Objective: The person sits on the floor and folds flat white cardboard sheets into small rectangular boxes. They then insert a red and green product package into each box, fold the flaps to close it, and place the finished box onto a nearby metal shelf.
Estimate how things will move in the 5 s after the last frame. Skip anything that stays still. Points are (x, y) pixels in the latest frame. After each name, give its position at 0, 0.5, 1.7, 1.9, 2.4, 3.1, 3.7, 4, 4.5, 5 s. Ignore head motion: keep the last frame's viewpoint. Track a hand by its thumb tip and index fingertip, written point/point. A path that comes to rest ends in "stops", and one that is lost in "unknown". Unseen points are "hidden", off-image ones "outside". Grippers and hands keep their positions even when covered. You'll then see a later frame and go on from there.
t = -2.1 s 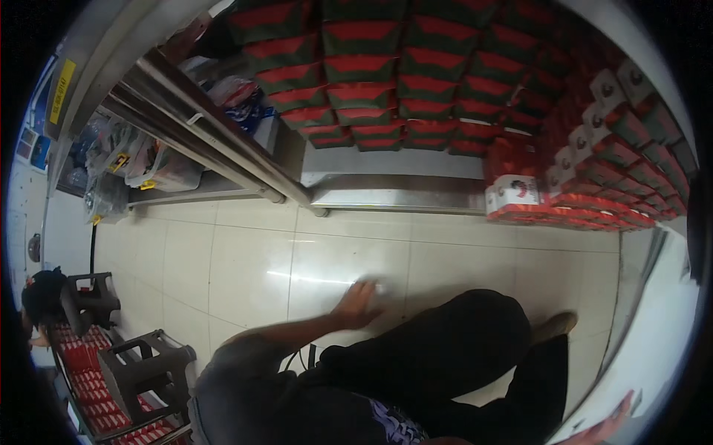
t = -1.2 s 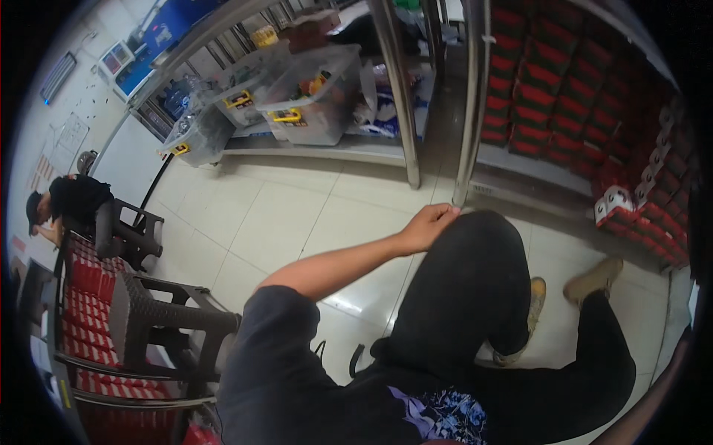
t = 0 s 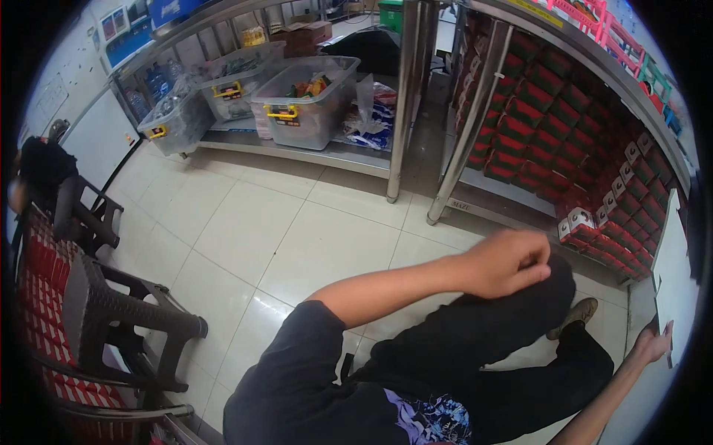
stack of flat white cardboard sheets: (672, 276) (655, 286) (514, 314) (527, 310) (512, 315) (530, 315) (508, 309) (516, 301) (510, 300) (539, 310)
left hand: (544, 277)/(536, 266) (554, 209)/(559, 204) (470, 287)/(469, 265) (500, 315)/(507, 294) (492, 361)/(511, 345) (520, 336)/(515, 335) (498, 359)/(506, 354) (501, 357)/(508, 352) (502, 333)/(514, 319) (496, 298)/(498, 269)
right hand: (672, 321)/(671, 310) (669, 330)/(667, 315) (528, 280)/(520, 272) (538, 269)/(535, 259) (563, 255)/(558, 248) (573, 253)/(572, 246) (558, 333)/(566, 336) (542, 339)/(554, 333) (533, 340)/(539, 336) (567, 345)/(572, 338)

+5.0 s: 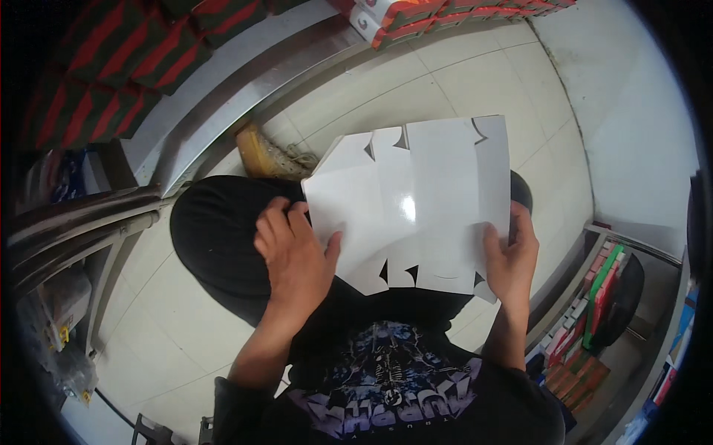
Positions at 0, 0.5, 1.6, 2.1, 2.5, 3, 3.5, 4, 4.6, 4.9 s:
stack of flat white cardboard sheets: (410, 208) (425, 215) (369, 213) (366, 212) (375, 218) (378, 228) (363, 212) (368, 215) stops
left hand: (333, 236)/(298, 203) (386, 226)/(369, 202) (406, 295)/(402, 249) (404, 281)/(412, 266) (409, 274)/(412, 265) (403, 277)/(401, 269) (406, 275)/(409, 262) (413, 284)/(421, 273) (408, 279)/(409, 274) (417, 284)/(430, 264)
right hand: (491, 227)/(497, 207) (467, 258)/(481, 226) (495, 210)/(500, 192) (483, 219)/(490, 201) (463, 277)/(468, 236) (462, 277)/(468, 241) (441, 289)/(445, 274) (446, 288)/(446, 270) (468, 290)/(471, 234) (467, 281)/(460, 241)

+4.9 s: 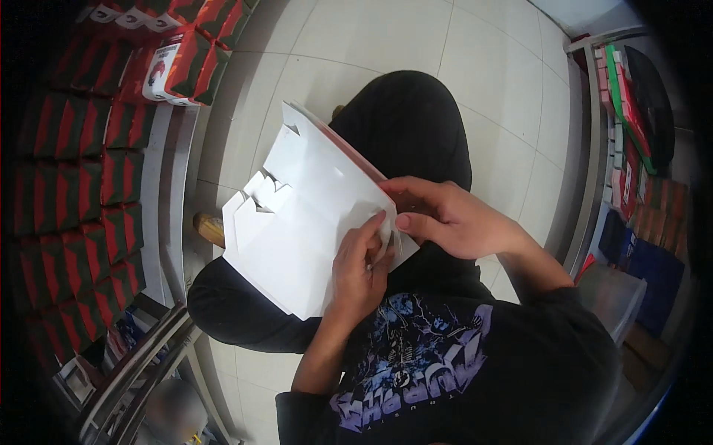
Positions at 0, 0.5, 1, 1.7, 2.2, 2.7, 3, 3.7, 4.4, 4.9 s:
stack of flat white cardboard sheets: (312, 220) (326, 219) (352, 215) (272, 269) stops
red and green cardboard food box: (312, 217) (323, 218) (270, 236) (166, 262) (210, 293) (192, 228) (297, 196) (317, 216) (200, 178) (221, 264)
left hand: (385, 246)/(381, 221) (358, 252)/(353, 228) (293, 315)/(260, 283) (200, 295)/(176, 279) (229, 267)/(199, 261) (271, 260)/(254, 242) (314, 271)/(317, 254) (343, 292)/(349, 271) (227, 229)/(215, 209) (231, 240)/(243, 224)
right hand: (406, 223)/(379, 185) (414, 202)/(383, 185) (401, 216)/(401, 181) (325, 308)/(268, 316) (260, 280)/(201, 234) (282, 267)/(249, 246) (302, 268)/(268, 266) (321, 283)/(296, 269) (274, 275)/(242, 252) (270, 236)/(218, 193)

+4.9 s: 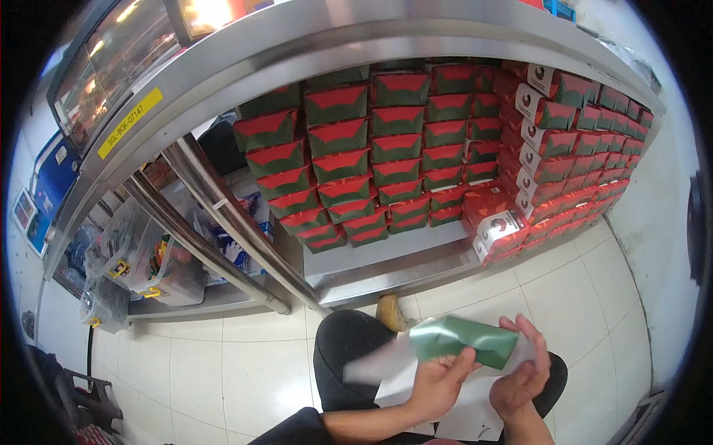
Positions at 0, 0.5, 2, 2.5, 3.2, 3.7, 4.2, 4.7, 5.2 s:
red and green cardboard food box: (451, 347) (438, 343) (462, 365) (468, 372) (438, 371) (448, 374) (444, 371) (437, 380) (445, 382)
left hand: (464, 346)/(472, 347) (471, 359)/(475, 361) (467, 371)/(459, 342) (421, 337)/(438, 326) (404, 367)/(406, 335) (427, 387)/(418, 357) (426, 394)/(412, 351) (417, 379)/(409, 364) (415, 389)/(410, 354)
right hand: (508, 368)/(509, 335) (469, 373)/(477, 343) (472, 380)/(472, 358) (526, 335)/(516, 324) (495, 358)/(488, 337) (498, 381)/(500, 360) (471, 396)/(479, 371) (478, 398)/(476, 379) (495, 386)/(491, 371)

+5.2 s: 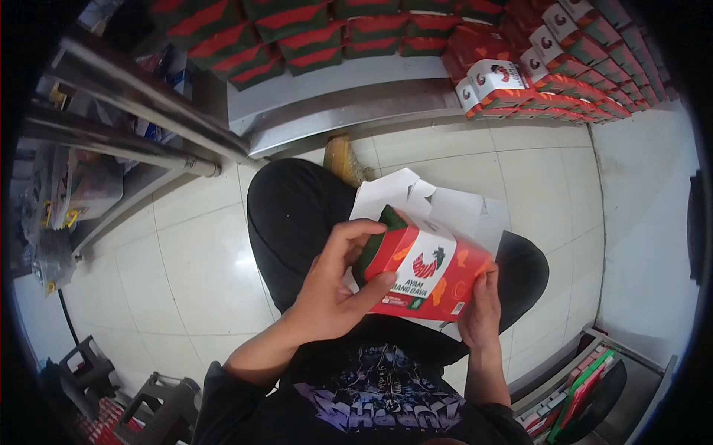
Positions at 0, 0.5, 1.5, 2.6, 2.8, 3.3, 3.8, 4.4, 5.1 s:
stack of flat white cardboard sheets: (440, 222) (440, 222) (440, 222) (440, 222) (440, 222) (425, 254) (432, 272) (466, 244) (474, 249)
red and green cardboard food box: (426, 267) (452, 114) (502, 44) stops
red and green cardboard food box: hidden hidden hidden hidden hidden (405, 242) (425, 240) (438, 213) (450, 215)
left hand: (389, 279)/(382, 228) (432, 159)/(395, 105) (525, 89)/(511, 34) (398, 308)/(429, 269) (401, 303)/(432, 267) (395, 293)/(413, 285) (406, 293)/(407, 278) (440, 295)/(428, 284) (447, 264)/(440, 261)
right hand: (482, 278)/(474, 254) (542, 197)/(522, 166) (498, 212)/(493, 190) (514, 189)/(506, 179) (511, 186)/(505, 177) (517, 191)/(511, 184) (529, 196)/(526, 185) (482, 292)/(530, 239) (466, 280)/(462, 286)

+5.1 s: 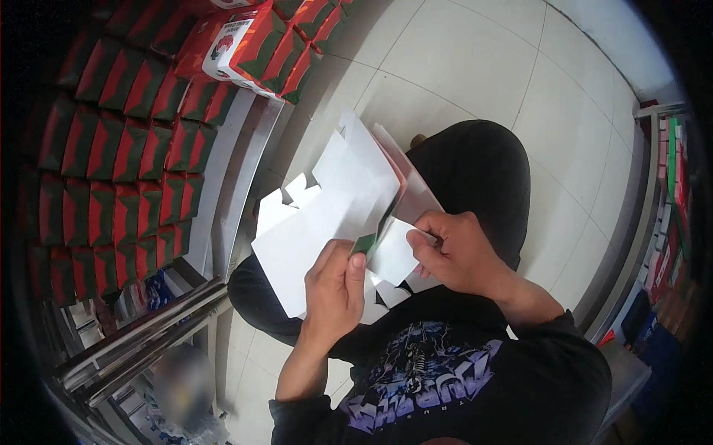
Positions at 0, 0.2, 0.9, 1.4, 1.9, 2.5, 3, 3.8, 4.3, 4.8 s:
stack of flat white cardboard sheets: (356, 234) (358, 235) (370, 232) (370, 232) (375, 215) (379, 189) stops
red and green cardboard food box: (329, 217) (327, 218) (334, 220) (328, 219) (227, 205) (227, 226) (239, 263) (290, 210) (370, 263) (378, 238)
left hand: (366, 255)/(362, 255) (357, 252)/(356, 251) (364, 265)/(360, 261) (352, 266)/(347, 255) (218, 292)/(212, 273) (229, 301)/(209, 265) (256, 294)/(226, 263) (350, 283)/(334, 254) (370, 289)/(377, 281) (410, 306)/(407, 289)
right hand: (411, 241)/(418, 244) (409, 244)/(418, 250) (393, 237)/(396, 202) (387, 251)/(377, 213) (431, 244)/(434, 227) (351, 331)/(324, 334) (369, 312)/(330, 315) (381, 258)/(369, 232) (376, 270)/(357, 266) (362, 228)/(346, 176)

